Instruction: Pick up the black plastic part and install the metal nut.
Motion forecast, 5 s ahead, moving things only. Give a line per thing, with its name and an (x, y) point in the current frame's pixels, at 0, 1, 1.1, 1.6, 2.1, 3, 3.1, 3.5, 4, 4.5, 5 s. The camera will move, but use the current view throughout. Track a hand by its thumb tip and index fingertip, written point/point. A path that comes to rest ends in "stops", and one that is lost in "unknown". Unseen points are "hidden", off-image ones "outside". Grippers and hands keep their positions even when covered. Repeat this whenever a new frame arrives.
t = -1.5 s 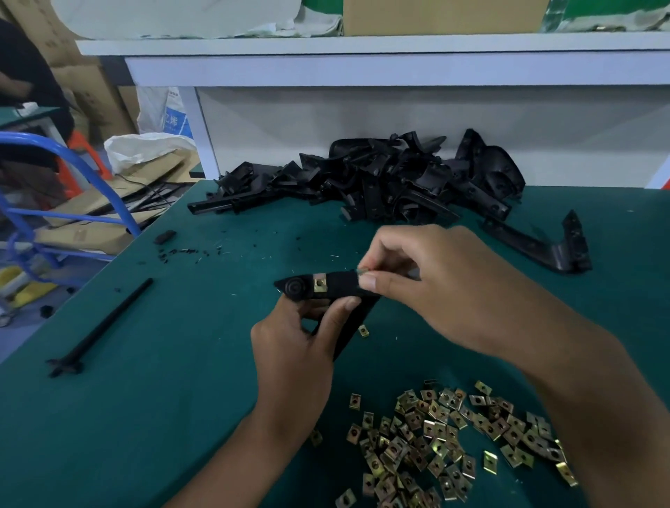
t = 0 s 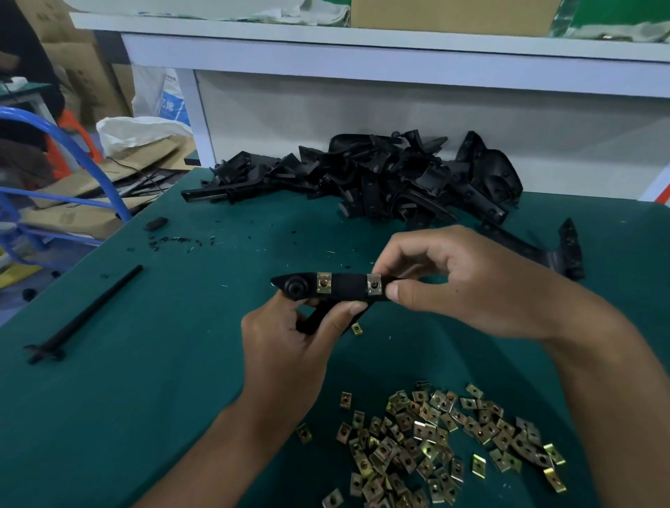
black plastic bracket: (343, 290) (337, 289) (335, 291) (360, 296) (348, 287) (353, 297) (354, 297) (352, 296) (354, 299) (353, 300) (363, 288)
brass clip nut: (374, 284) (369, 280) (365, 282) (387, 289) (385, 286) (382, 279) (383, 279) (379, 279) (383, 286) (380, 299) (385, 270)
left hand: (353, 298)/(345, 288) (354, 292)/(341, 279) (352, 295)/(342, 280) (373, 303)/(366, 283) (362, 295)/(349, 262) (370, 306)/(359, 294) (367, 307)/(357, 294) (367, 304)/(356, 292) (369, 307)/(354, 293) (368, 304)/(355, 295) (349, 282)/(355, 274)
right hand: (384, 289)/(372, 294) (375, 286)/(369, 293) (373, 288)/(364, 295) (384, 290)/(378, 300) (414, 196)/(395, 213) (380, 272)/(373, 270) (381, 270)/(374, 270) (374, 271)/(368, 269) (377, 284)/(372, 281) (371, 291)/(377, 298) (384, 285)/(377, 277)

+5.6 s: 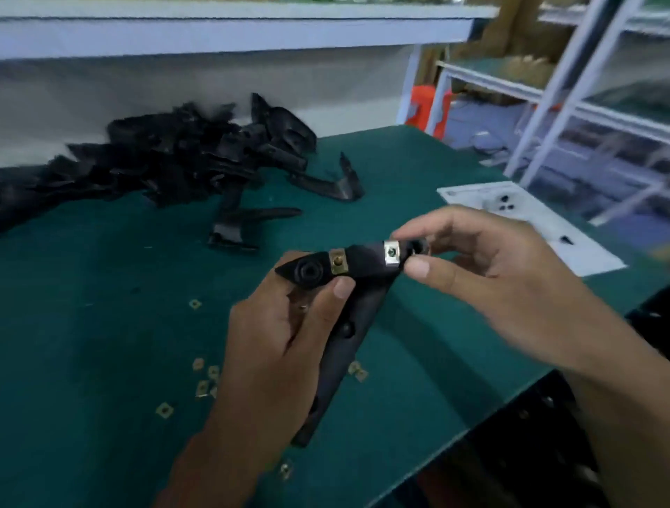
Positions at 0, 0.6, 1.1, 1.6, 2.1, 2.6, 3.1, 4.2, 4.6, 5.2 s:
black plastic bracket: (358, 309) outside hidden hidden hidden hidden hidden hidden hidden hidden
black plastic bracket: (243, 222) (243, 222) (243, 222) (257, 221) (213, 240) (141, 313) (157, 319) (201, 326) (222, 316) (213, 316)
brass clip nut: (392, 252) outside hidden hidden hidden hidden hidden hidden hidden hidden
brass clip nut: hidden hidden hidden hidden hidden (285, 310) (144, 199) (166, 212) (163, 234) (148, 236)
left hand: (344, 283)/(357, 277) outside (397, 246)/(391, 237) (252, 232)/(228, 214) (202, 245)/(184, 228) (39, 249)/(91, 265) (105, 256)/(131, 255) (165, 271)/(179, 272) (173, 278)/(183, 257) (162, 273)/(157, 250)
right hand: (397, 266)/(391, 250) outside unknown

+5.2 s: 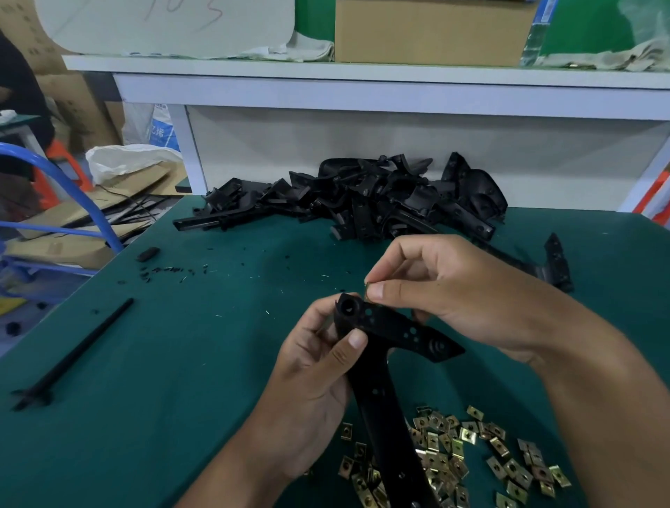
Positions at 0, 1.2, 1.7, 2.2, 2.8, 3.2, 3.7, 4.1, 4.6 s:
black plastic bracket: (374, 382) (365, 386) (346, 378) (347, 382) (349, 378) (350, 382) (363, 382) (359, 401) (359, 398)
brass clip nut: (367, 290) hidden (327, 293) (323, 300) (326, 303) (327, 303) (332, 303) (354, 333) (333, 316)
brass clip nut: hidden hidden hidden (397, 414) (400, 388) (401, 370) (403, 349) (406, 328) (409, 295)
left hand: (364, 332)/(364, 304) (361, 331)/(366, 302) (333, 312)/(341, 286) (341, 322)/(341, 302) (346, 329)/(336, 295) (346, 335)/(338, 299) (351, 319)/(346, 303) (385, 372)/(358, 322) (378, 357)/(372, 336)
right hand: (367, 289)/(368, 290) (355, 306)/(364, 309) (400, 430)/(397, 405) (391, 413)/(385, 398) (392, 306)/(386, 318) (400, 367)/(410, 383) (392, 334)/(402, 346) (420, 293)/(409, 288) (415, 295)/(401, 307)

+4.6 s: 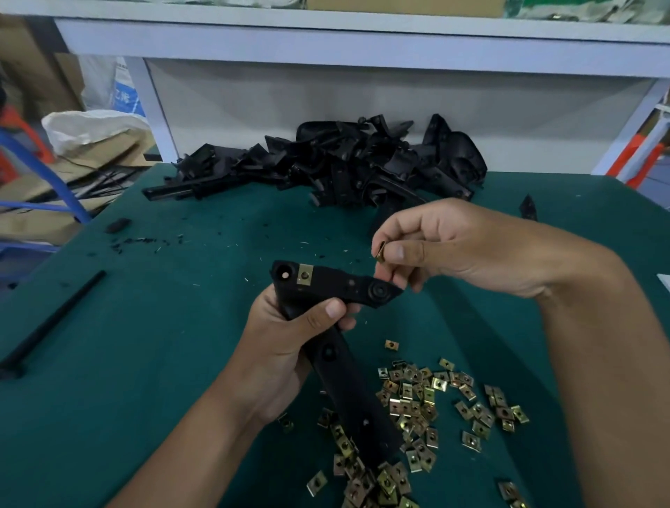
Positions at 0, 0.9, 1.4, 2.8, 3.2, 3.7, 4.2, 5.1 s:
black plastic bracket: (331, 351) (314, 351) (313, 350) (311, 352) (307, 354) (304, 352) stops
brass clip nut: (381, 252) (349, 265) (349, 262) (356, 284) (354, 285) (350, 275) (347, 283) (352, 280)
left hand: (348, 311)/(344, 293) (343, 307)/(327, 293) (343, 305)/(327, 293) (351, 314)/(334, 297) (347, 317)/(334, 297) (346, 314)/(328, 294) (348, 310)/(329, 291) (343, 309)/(322, 290)
right hand: (386, 252)/(374, 265) (354, 261)/(348, 262) (354, 254)/(348, 258) (345, 284)/(354, 278) (349, 285)/(358, 280) (348, 268)/(354, 267) (339, 278)/(346, 276) (358, 271)/(346, 278)

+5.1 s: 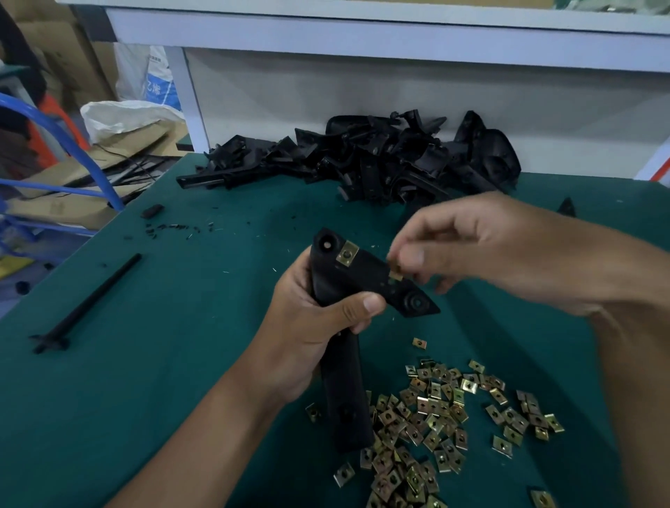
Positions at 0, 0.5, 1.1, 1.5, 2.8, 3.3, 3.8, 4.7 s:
brass clip nut: (348, 253) (344, 254) (332, 244) stops
brass clip nut: (396, 272) (437, 200) hidden hidden (437, 331) stops
brass clip nut: (420, 344) (420, 344) (420, 344) hidden (407, 239) (401, 250) (380, 251) (381, 256)
left hand: (383, 301)/(362, 281) (387, 299)/(360, 282) (376, 285)/(353, 277) (378, 288)/(355, 279) (380, 291)/(355, 282) (379, 289)/(357, 277) (372, 289)/(354, 272) (373, 291)/(355, 277)
right hand: (405, 262)/(388, 270) (444, 207)/(427, 202) (424, 326)/(439, 331) (410, 346)/(409, 332) (416, 235)/(398, 244) (413, 249)/(392, 237) (377, 247)/(377, 249) (381, 248)/(380, 254)

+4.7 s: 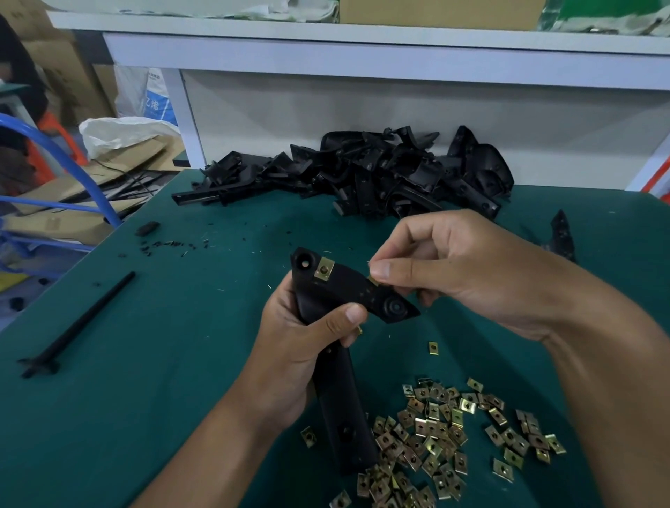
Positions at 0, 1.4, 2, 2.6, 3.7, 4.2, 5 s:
black plastic bracket: (332, 354) (352, 345) (381, 335) hidden hidden hidden hidden
black plastic bracket: hidden hidden hidden hidden (358, 204) (367, 216) (395, 260)
brass clip nut: (325, 269) (349, 277) (354, 269) outside hidden hidden hidden
brass clip nut: (374, 278) (390, 293) (402, 273) hidden hidden hidden hidden
left hand: (366, 313)/(347, 299) (367, 298)/(357, 283) (344, 272)/(355, 274) outside unknown
right hand: (373, 270)/(373, 276) (384, 298)/(380, 308) (421, 296)/(408, 271) unknown

